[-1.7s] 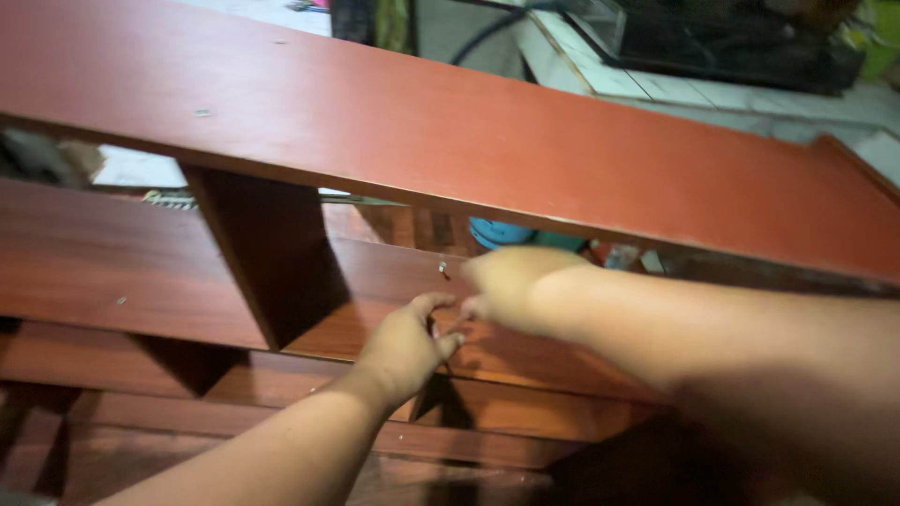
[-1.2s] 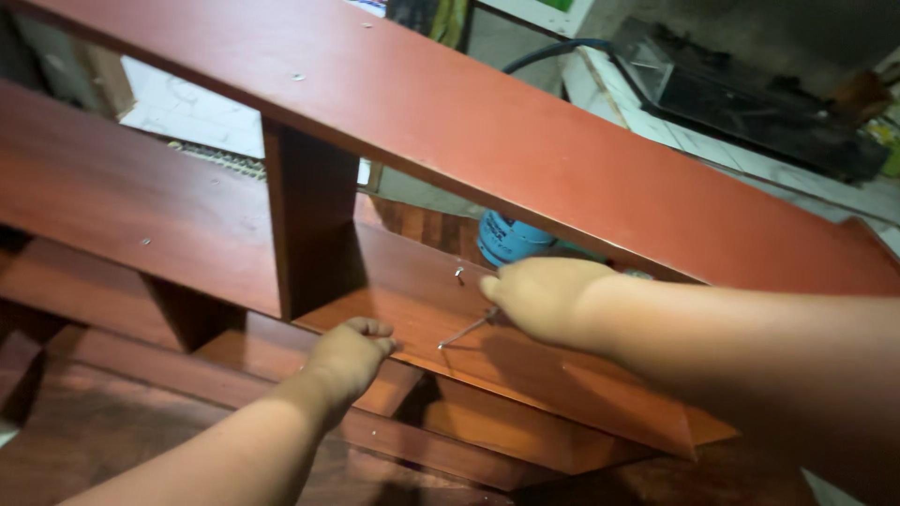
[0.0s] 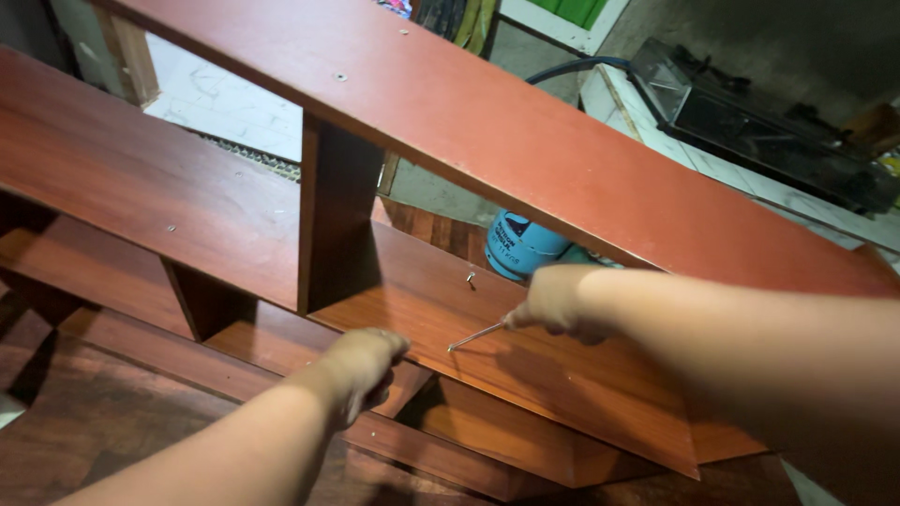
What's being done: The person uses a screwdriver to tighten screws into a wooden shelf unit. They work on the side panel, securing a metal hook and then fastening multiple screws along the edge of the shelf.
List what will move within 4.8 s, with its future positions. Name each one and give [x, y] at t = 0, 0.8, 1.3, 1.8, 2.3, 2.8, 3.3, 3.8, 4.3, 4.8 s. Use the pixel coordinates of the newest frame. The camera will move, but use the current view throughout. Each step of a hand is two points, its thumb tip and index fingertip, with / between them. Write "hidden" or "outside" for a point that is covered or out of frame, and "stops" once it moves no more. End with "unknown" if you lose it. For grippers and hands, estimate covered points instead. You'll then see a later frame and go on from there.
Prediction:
red-handled screwdriver: [506, 325] [524, 324] [484, 330] [487, 325] [502, 329] [496, 321] [478, 314] [484, 318] stops
left hand: [404, 338]/[404, 349] [393, 327]/[389, 345] [456, 315]/[460, 331] [453, 331]/[459, 331] [446, 330]/[464, 334] [436, 324]/[442, 336] [396, 320]/[402, 331] [409, 316]/[414, 326] [488, 298]/[500, 310] [475, 319]/[494, 315]
right hand: [507, 327]/[553, 337] [530, 326]/[582, 335] [497, 333]/[505, 327] [495, 310]/[485, 290] [487, 310]/[513, 334] [481, 285]/[496, 312] [480, 303]/[494, 272] [485, 301]/[499, 303] [503, 303]/[489, 295] [487, 331]/[512, 312]

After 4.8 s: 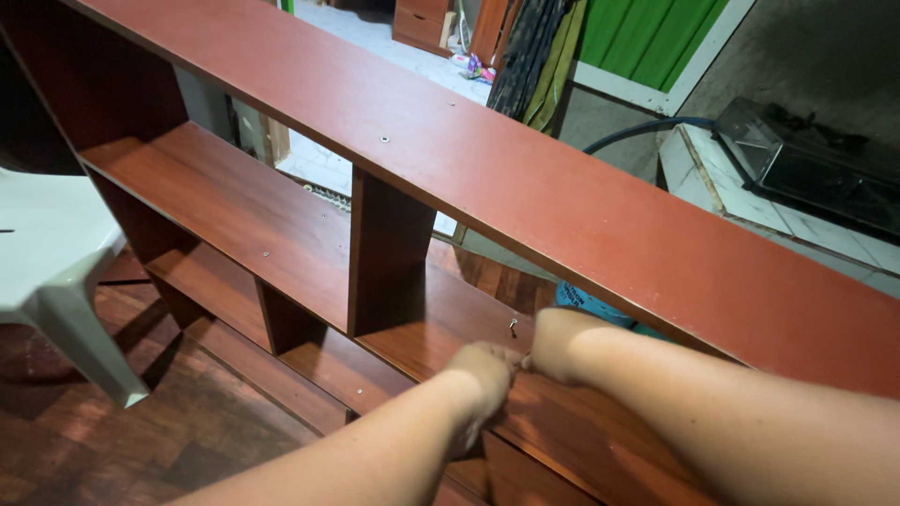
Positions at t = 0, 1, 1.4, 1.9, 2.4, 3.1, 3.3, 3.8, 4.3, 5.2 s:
red-handled screwdriver: [520, 365] hidden hidden [533, 364] [523, 357] [548, 381] [579, 422] outside outside outside
left hand: [511, 360]/[532, 361] [522, 345]/[526, 367] [493, 349]/[521, 350] [497, 353]/[510, 355] [468, 344]/[472, 360] [462, 389]/[470, 380] [499, 399]/[503, 414] [619, 505]/outside outside outside
right hand: [519, 373]/[549, 360] [528, 353]/[541, 346] [537, 367]/[535, 364] [542, 349]/[566, 361] [530, 348]/[539, 361] [554, 389]/[593, 392] [598, 444]/[623, 440] outside outside outside

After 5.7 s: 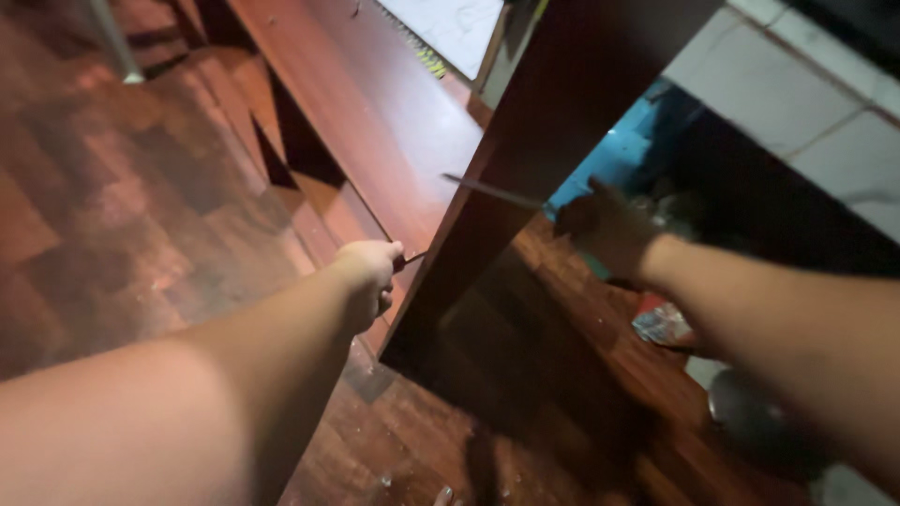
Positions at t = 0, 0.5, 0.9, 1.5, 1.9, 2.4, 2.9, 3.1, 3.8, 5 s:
red-handled screwdriver: [546, 208] [565, 152] [564, 171] [562, 200] [540, 285] [568, 365] [622, 390] [650, 384] [679, 404] outside
left hand: [398, 243]/[398, 265] [394, 239]/[399, 244] [403, 225]/[410, 238] [380, 248]/[401, 238] [363, 265]/[389, 241] [369, 259]/[385, 245] [436, 294]/[448, 279] [440, 316]/[443, 297] [451, 304]/[457, 295] [847, 75]/[871, 106]
right hand: [568, 232]/[557, 213] [558, 208]/[545, 193] [558, 193]/[554, 185] [552, 257]/[538, 244] [527, 345]/[521, 333] [562, 422]/[557, 413] [632, 430]/[636, 442] [661, 392]/[662, 434] [707, 423]/[689, 449] outside/[887, 153]

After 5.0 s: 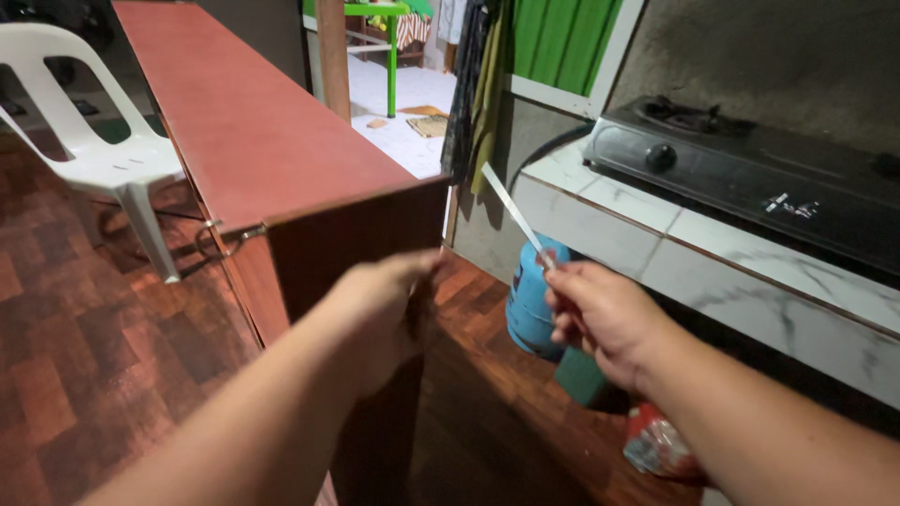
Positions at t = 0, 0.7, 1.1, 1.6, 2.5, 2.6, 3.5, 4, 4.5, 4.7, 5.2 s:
red-handled screwdriver: [543, 254] [447, 170] [436, 166] [442, 170] [439, 168] [438, 169] [419, 165] [429, 249] [481, 313] [487, 341] [499, 336]
red-brown wooden shelf unit: [288, 267] [288, 267] [305, 273] [312, 269] [313, 261] stops
left hand: [428, 257]/[442, 271] [216, 239]/[217, 244] [220, 223]/[215, 243] [236, 223]/[250, 226] [246, 250]/[263, 228] [244, 250]/[262, 230] [171, 231]/[211, 231] [257, 264]/[290, 270] [321, 267]/[323, 288] [294, 263]/[299, 288] [301, 265]/[303, 267]
right hand: [553, 274]/[546, 282] [438, 184]/[437, 196] [436, 183]/[428, 191] [439, 177]/[434, 188] [438, 184]/[435, 188] [435, 183]/[433, 186] [420, 192]/[421, 199] [439, 273]/[427, 275] [502, 323]/[498, 352] [507, 341]/[509, 374] [513, 337]/[519, 368]

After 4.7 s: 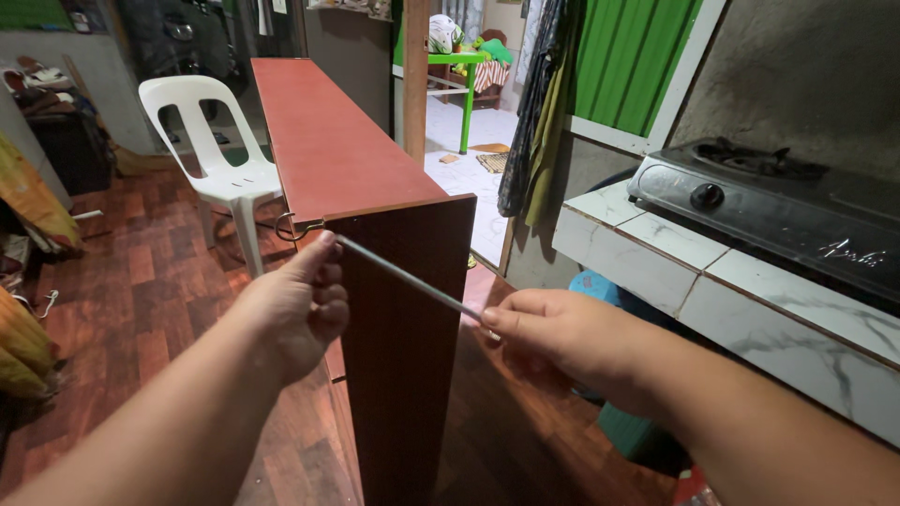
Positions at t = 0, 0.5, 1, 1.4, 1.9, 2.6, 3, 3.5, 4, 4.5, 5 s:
red-handled screwdriver: [472, 315] [482, 312] [487, 319] [492, 321] [443, 337] [429, 333] [435, 330] [435, 332] [433, 323] [411, 279] [426, 301]
metal screw: [335, 238] [339, 235] [345, 244] [351, 241] [370, 244] [377, 248] [374, 236] [364, 233] [369, 237] [373, 234] [387, 238]
left hand: [328, 236]/[330, 257] [330, 235]/[333, 237] [335, 223]/[344, 238] [341, 225]/[352, 243] [365, 220]/[379, 239] [372, 228]/[386, 246] [369, 237]/[377, 249] [314, 272]/[312, 289] [305, 217]/[318, 232] [311, 213]/[326, 234] [326, 210]/[331, 235]
right hand: [488, 316]/[490, 349] [493, 313]/[499, 344] [501, 319]/[505, 351] [501, 323]/[512, 357] [444, 351]/[431, 315] [428, 343]/[424, 314] [432, 341]/[429, 311] [431, 342]/[430, 313] [424, 328]/[427, 290] [392, 288]/[391, 242] [393, 255]/[390, 241]

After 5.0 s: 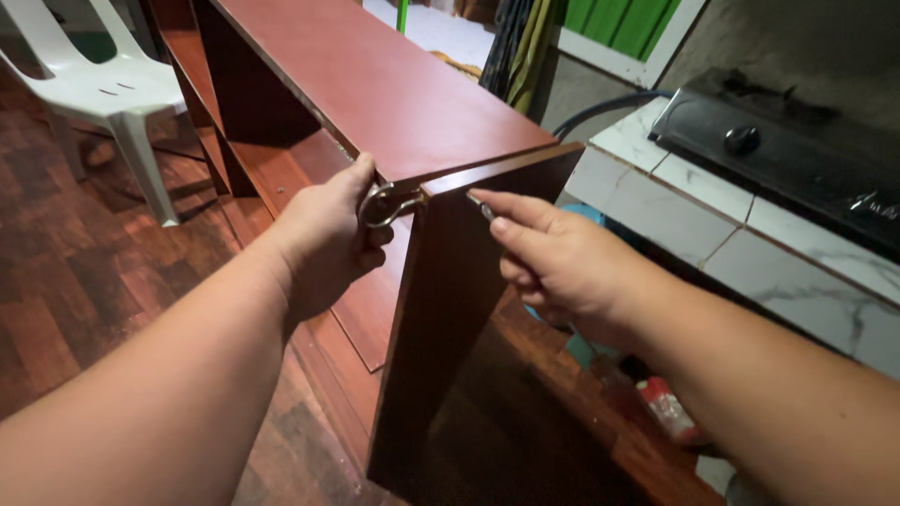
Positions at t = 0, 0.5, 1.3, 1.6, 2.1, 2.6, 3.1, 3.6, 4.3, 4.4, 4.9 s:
red-handled screwdriver: [541, 288] [594, 301] hidden hidden hidden [592, 344] [598, 356] [585, 339] [580, 278] [576, 286] [561, 295]
metal screw: [475, 201] [484, 199] [470, 194] [472, 197] [471, 195] [464, 191] [462, 188] [460, 185] [503, 202] [517, 210] [514, 206]
red-brown wooden shelf unit: [387, 197] [397, 208] [404, 209] [405, 218] [410, 219] [404, 207] [377, 198] stops
left hand: [372, 156]/[385, 195] [385, 151]/[395, 188] [380, 153]/[408, 195] [386, 155]/[406, 196] [392, 154]/[412, 192] [383, 157]/[409, 196] [373, 270]/[388, 284] [572, 301]/[605, 321] [561, 253]/[586, 264] [549, 249]/[571, 260] [519, 255]/[540, 264]
right hand: [498, 228]/[470, 203] [500, 216]/[473, 194] [480, 204]/[466, 202] [481, 206]/[466, 203] [479, 208]/[469, 202] [476, 199]/[470, 202] [465, 190]/[472, 198] [459, 181]/[460, 198] [651, 396]/[651, 360] [644, 376]/[630, 376] [618, 354]/[631, 319]

